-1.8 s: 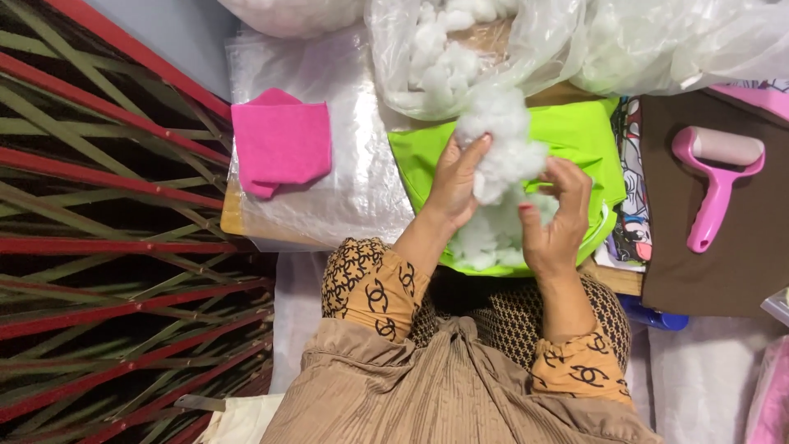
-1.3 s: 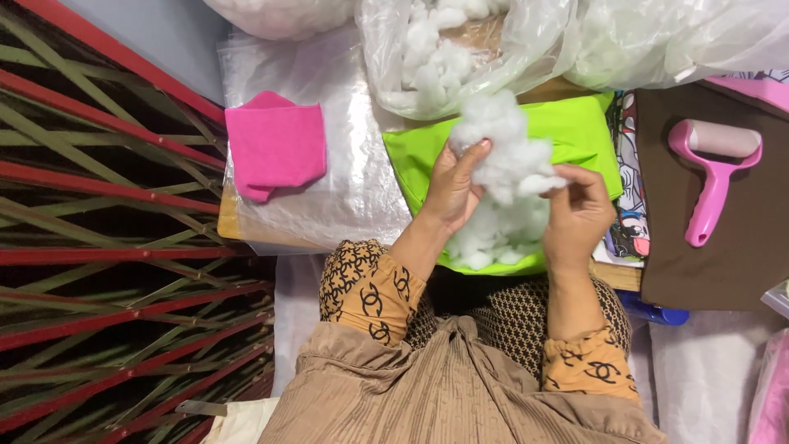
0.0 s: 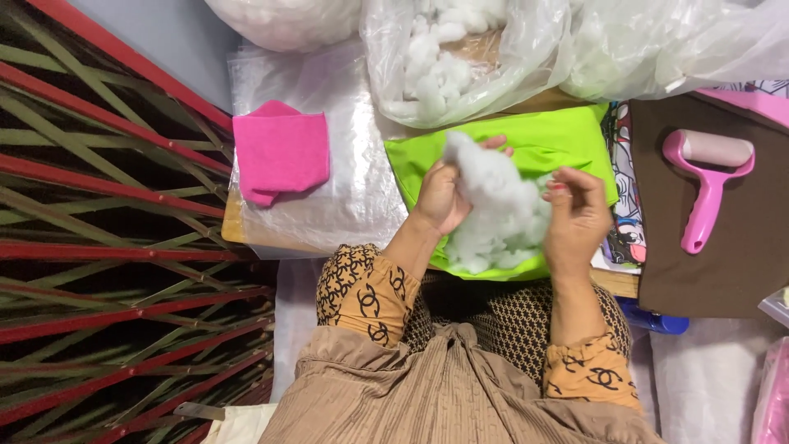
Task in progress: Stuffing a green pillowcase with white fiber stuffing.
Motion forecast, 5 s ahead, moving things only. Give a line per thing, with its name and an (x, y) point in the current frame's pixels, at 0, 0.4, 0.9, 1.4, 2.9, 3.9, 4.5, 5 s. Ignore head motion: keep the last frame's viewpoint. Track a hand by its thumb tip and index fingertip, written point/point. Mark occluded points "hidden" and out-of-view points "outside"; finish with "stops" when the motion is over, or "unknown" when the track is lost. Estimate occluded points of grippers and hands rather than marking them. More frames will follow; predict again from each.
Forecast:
large white fiber clump: (491, 183) (503, 184) (492, 173) (495, 174) (468, 163) (505, 195) (496, 204) (527, 209)
left hand: (480, 156)/(497, 139) (510, 176)/(512, 149) (505, 178)/(498, 153) (521, 200)/(505, 164) (481, 178)/(465, 151) (482, 203)/(483, 177) (492, 213)/(498, 189) (474, 207)/(481, 218)
right hand: (556, 180)/(562, 169) (515, 196)/(523, 172) (542, 180)/(556, 158) (528, 187)/(527, 178) (542, 198)/(544, 183) (543, 199)/(541, 188) (519, 211)/(512, 203) (588, 199)/(577, 191)

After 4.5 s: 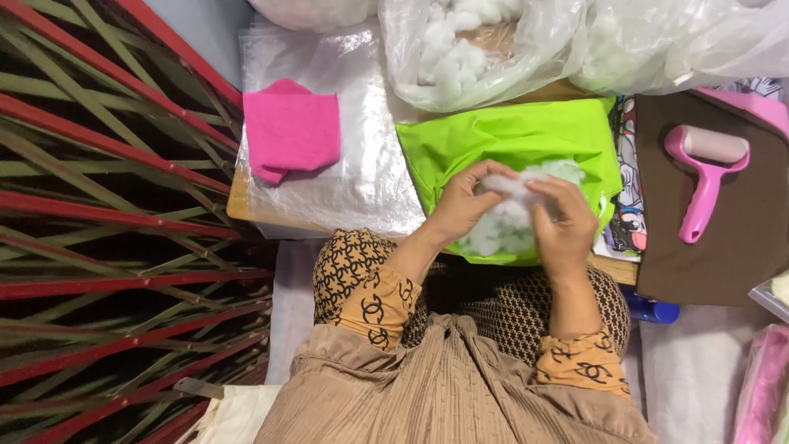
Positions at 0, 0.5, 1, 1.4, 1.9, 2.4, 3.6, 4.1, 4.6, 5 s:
lime green pillowcase: (512, 170) (512, 170) (512, 170) (512, 170) (510, 179) (570, 132) (556, 158) (544, 151) (525, 191) (531, 138)
large white fiber clump: (510, 190) (539, 196) (518, 198) (516, 194) hidden hidden hidden hidden hidden hidden
left hand: (507, 197)/(514, 174) (488, 193)/(494, 203) (497, 210)/(496, 196) (492, 225)/(509, 193) (451, 204)/(431, 176) (441, 109)/(438, 91) (422, 136)/(439, 104) (417, 124)/(428, 95) (474, 179)/(465, 162) (518, 248)/(507, 246)
right hand: (531, 198)/(526, 189) (599, 187)/(590, 178) (517, 206)/(514, 195) (514, 199)/(513, 169) (544, 237)/(556, 171) (709, 146)/(722, 112) (683, 136)/(709, 102) (679, 156)/(680, 109) (508, 142)/(498, 121) (606, 81)/(602, 73)

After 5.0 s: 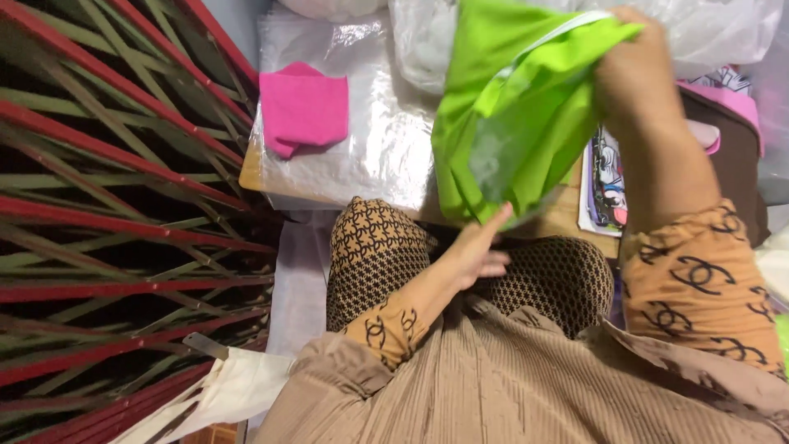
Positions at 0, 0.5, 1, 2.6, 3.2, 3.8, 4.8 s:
lime green pillowcase: (520, 109) (527, 108) (569, 85) (537, 84) (522, 134) (532, 130) (525, 121)
left hand: (507, 205)/(498, 213) (466, 153)/(467, 147) (469, 80)/(431, 2) unknown
right hand: (583, 53)/(579, 43) (559, 155)/(592, 72) (686, 69)/(676, 39) (683, 54)/(674, 46) (635, 102)/(605, 96) (620, 136)/(643, 104) (638, 134)/(619, 121)

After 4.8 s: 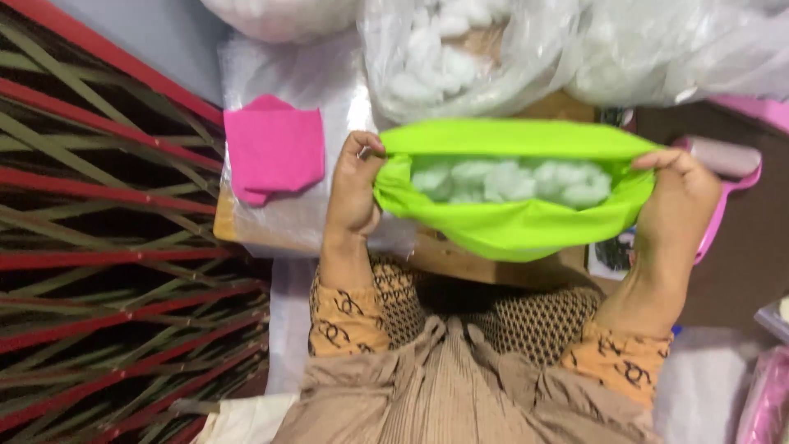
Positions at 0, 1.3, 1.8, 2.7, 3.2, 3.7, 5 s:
lime green pillowcase: (515, 185) (493, 179) (487, 197) stops
white fiber clump: hidden hidden hidden hidden hidden (455, 76) (503, 183)
left hand: (389, 162)/(377, 158) (417, 189)/(414, 118) (477, 168)/(480, 129) (480, 217)/(475, 176) (478, 178)/(477, 145) (435, 106)/(440, 72) (466, 193)/(473, 189)
right hand: (658, 187)/(633, 173) (585, 181)/(604, 129) (498, 161)/(507, 125) (511, 207)/(511, 176) (484, 171)/(497, 139) (473, 107)/(475, 80) (537, 206)/(520, 181)

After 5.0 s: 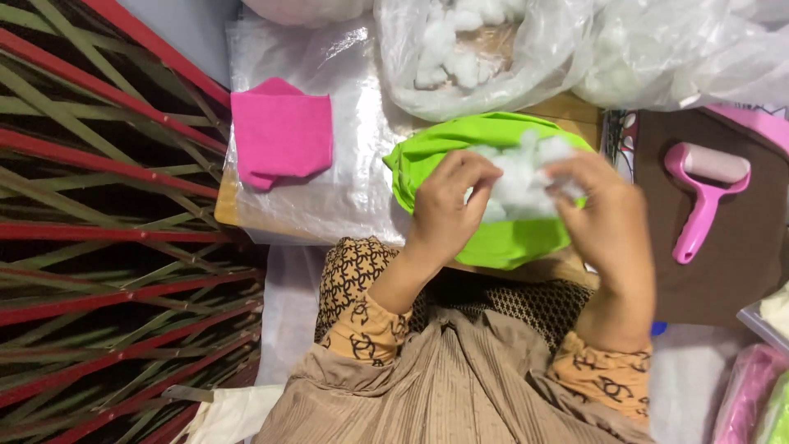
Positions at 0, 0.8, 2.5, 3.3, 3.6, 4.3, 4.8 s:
white fiber clump: (451, 59) (451, 59) (516, 40) (508, 167) (517, 162) (493, 170) hidden
left hand: (487, 179)/(495, 174) (492, 166)/(497, 166) (486, 42)/(501, 37) (479, 175)/(498, 160) (466, 156)/(476, 147) (451, 170)/(455, 174) (479, 187)/(500, 137)

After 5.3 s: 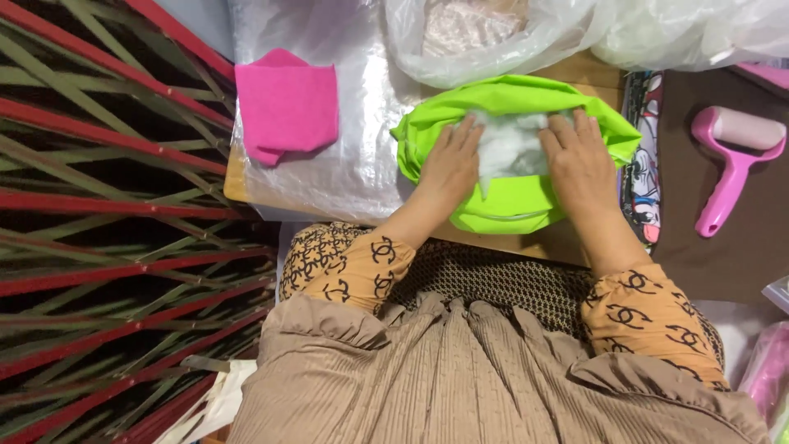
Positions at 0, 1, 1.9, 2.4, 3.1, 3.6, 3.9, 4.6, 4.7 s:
small white fiber tuft: hidden hidden hidden hidden hidden outside (549, 110) (520, 136) (516, 139)
left hand: (472, 163)/(477, 146) (507, 176)/(513, 129) unknown
right hand: (554, 141)/(544, 132) (522, 166)/(521, 123) unknown

